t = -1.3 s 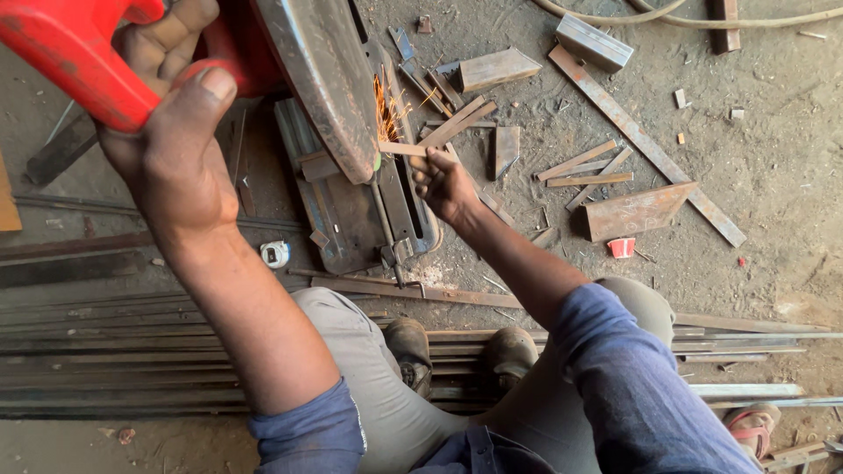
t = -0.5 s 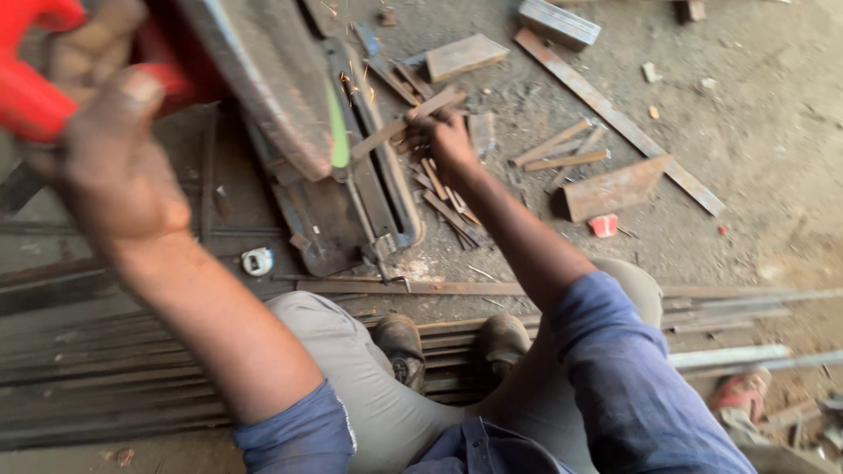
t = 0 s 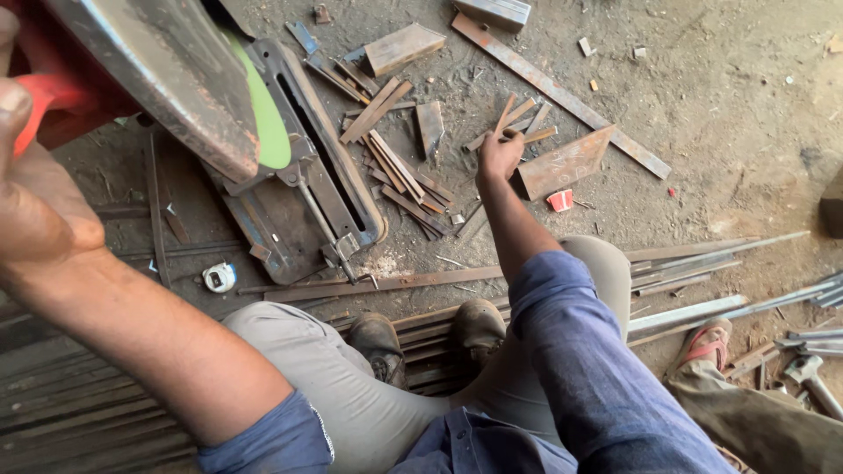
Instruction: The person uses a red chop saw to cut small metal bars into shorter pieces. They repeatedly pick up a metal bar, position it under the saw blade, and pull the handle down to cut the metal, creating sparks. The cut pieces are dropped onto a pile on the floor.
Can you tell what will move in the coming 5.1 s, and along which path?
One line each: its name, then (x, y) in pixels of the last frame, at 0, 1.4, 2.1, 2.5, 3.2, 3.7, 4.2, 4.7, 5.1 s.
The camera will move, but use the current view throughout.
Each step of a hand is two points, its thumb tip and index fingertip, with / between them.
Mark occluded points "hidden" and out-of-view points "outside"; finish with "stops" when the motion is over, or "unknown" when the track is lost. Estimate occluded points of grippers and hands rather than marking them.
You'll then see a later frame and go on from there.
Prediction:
short flat metal strip: hidden (329, 157) (331, 182) (318, 189) (348, 123) (351, 118) (340, 129) (349, 129) (365, 133)
right hand: (487, 130)/(497, 129) (347, 159)/(331, 140) (335, 187)/(317, 160) (338, 183)/(319, 194) (357, 115)/(358, 114) (351, 115)/(358, 110) (334, 126)/(346, 124) (351, 122)/(351, 124) (374, 132)/(372, 133)

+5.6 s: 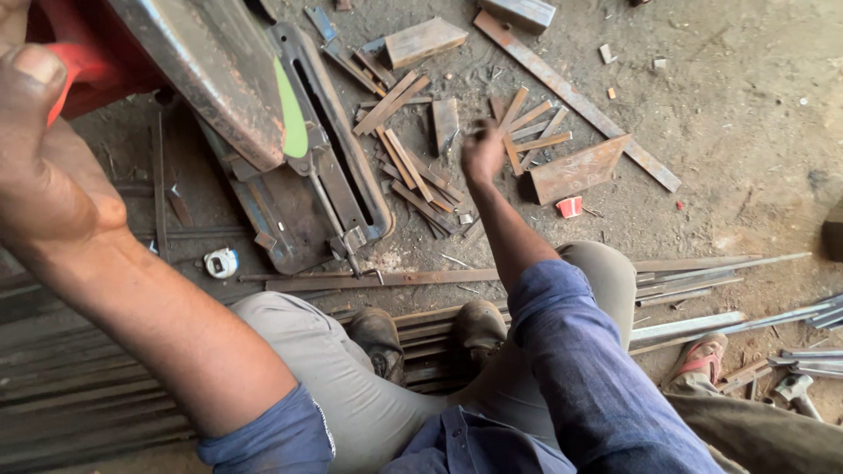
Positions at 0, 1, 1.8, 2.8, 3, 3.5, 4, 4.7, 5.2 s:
red chop saw: (161, 59) (141, 68) (136, 95) (143, 80) (144, 77) (147, 71) (146, 78) (134, 85) (141, 82)
short flat metal strip: hidden (377, 115) (342, 163) (360, 131) (360, 131) (390, 78) (364, 113) (359, 125) (354, 128)
left hand: (49, 79)/(55, 26) (61, 85)/(3, 15) (52, 117)/(2, 32) (65, 109)/(13, 20) (63, 102)/(4, 18) (76, 115)/outside (75, 111)/outside (55, 114)/outside (63, 115)/outside
right hand: (467, 143)/(473, 123) (388, 137)/(383, 135) (348, 202)/(337, 168) (359, 130)/(355, 134) (362, 128)/(355, 132) (393, 68)/(389, 72) (368, 107)/(367, 105) (357, 125)/(358, 118) (352, 131)/(348, 126)

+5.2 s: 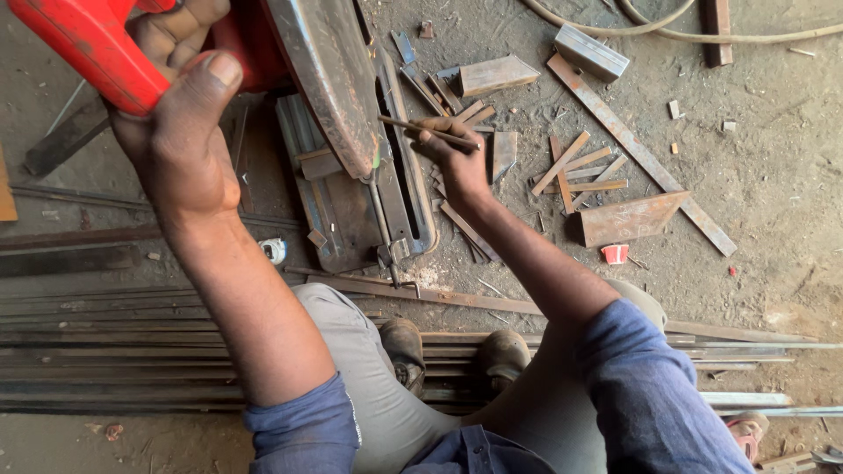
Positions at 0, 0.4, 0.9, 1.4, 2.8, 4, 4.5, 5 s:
red chop saw: (279, 59) (278, 57) (275, 51) (277, 48) (294, 54) (298, 25) (294, 40) (294, 73)
short flat metal strip: (428, 132) (428, 128) (424, 139) (423, 140) (559, 158) stops
short flat metal strip: (448, 122) (448, 122) (448, 122) (448, 122) (448, 122) (449, 118) (466, 142) (450, 157)
short flat metal strip: (461, 124) (461, 124) (461, 124) (461, 124) (461, 124) (459, 126) (473, 150) (462, 205)
left hand: (220, 76)/outside (221, 82)/outside (215, 75)/outside (216, 66)/outside (212, 39)/outside (229, 70)/outside (240, 76)/outside (251, 91)/outside
right hand: (423, 134)/(421, 129) (422, 133)/(418, 133) (436, 139)/(424, 138) (432, 137)/(422, 141) (466, 179)/(470, 169) (462, 122)/(450, 111) (459, 147)/(460, 148) (459, 168)/(451, 160)

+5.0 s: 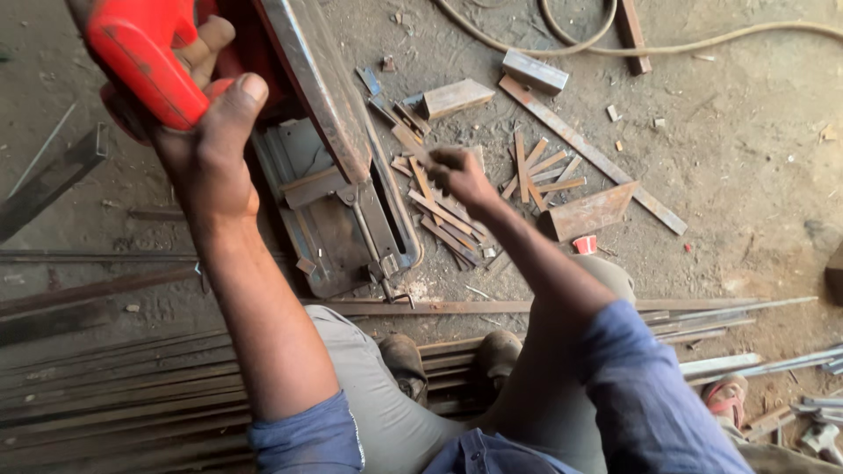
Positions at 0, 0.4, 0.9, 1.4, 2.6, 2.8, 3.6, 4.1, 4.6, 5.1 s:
red chop saw: (283, 79) (281, 74) (277, 67) (280, 67) (268, 77) (272, 75) (272, 76) (277, 61) (282, 62) (288, 59)
short flat metal strip: (424, 155) (405, 158) (399, 130) (385, 152) (411, 171) (407, 168) (423, 133) (415, 137) (418, 137) (421, 126)
left hand: (250, 94)/(144, 24) (242, 83)/(148, 14) (226, 86)/(206, 42) (235, 86)/(198, 31) (216, 88)/(110, 26) (220, 81)/(126, 21) (227, 83)/(139, 22) (233, 86)/(155, 17) (236, 84)/(207, 41) (241, 79)/(205, 26)
right hand: (432, 170)/(424, 165) (405, 157)/(390, 154) (385, 133)/(378, 138) (383, 154)/(369, 152) (397, 164)/(389, 174) (394, 165)/(394, 172) (418, 134)/(410, 134) (401, 139)/(395, 138) (405, 140)/(398, 145) (401, 132)/(394, 135)

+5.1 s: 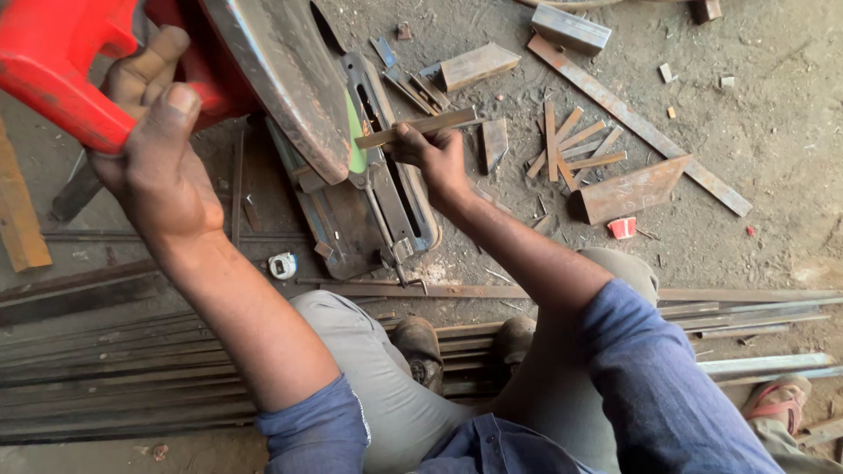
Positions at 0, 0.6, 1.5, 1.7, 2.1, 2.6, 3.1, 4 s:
red chop saw: (244, 76) (252, 74) (239, 62) (236, 70) (231, 76) stops
short flat metal strip: (416, 128) (513, 139) stops
short flat metal strip: hidden (454, 188) (454, 192) (428, 153) (398, 132) (398, 134) (386, 165) (423, 116)
left hand: (186, 106)/(152, 46) (170, 85)/(162, 21) (179, 81)/(140, 38) (172, 78)/(139, 21) (166, 94)/(144, 34) (165, 97)/(128, 33) (173, 96)/(146, 36) (165, 107)/(107, 36)
right hand: (403, 129)/(397, 131) (510, 155)/(513, 144) (457, 190)/(463, 187) (439, 157)/(430, 156) (392, 136)/(389, 135) (393, 137)/(390, 137) (396, 176)/(375, 154) (428, 111)/(418, 112)

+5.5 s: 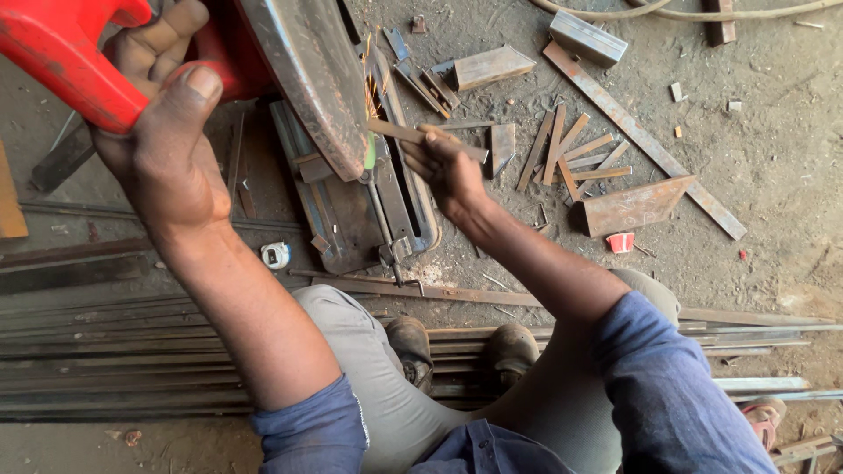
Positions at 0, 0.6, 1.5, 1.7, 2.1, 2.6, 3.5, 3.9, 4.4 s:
red chop saw: (263, 66) (261, 62) (275, 58) (274, 57) (273, 48) (276, 50) (264, 66) stops
short flat metal strip: (427, 140) (428, 136) (559, 135) (549, 118) stops
short rusty metal strip: (450, 159) (450, 159) (450, 159) (450, 159) (452, 144) (449, 155) (405, 126) (394, 134) (396, 130)
left hand: (195, 84)/outside (196, 90)/(158, 19) (200, 66)/outside (197, 60)/outside (197, 71)/(144, 2) (204, 78)/(148, 3) (206, 91)/(103, 2) (195, 90)/(130, 14) (196, 84)/(170, 35)
right hand: (433, 138)/(422, 128) (434, 132)/(422, 131) (532, 158)/(560, 132) (482, 161)/(478, 147) (438, 195)/(438, 164) (458, 176)/(450, 163) (426, 132)/(421, 124) (405, 131)/(399, 129) (406, 128)/(397, 132)

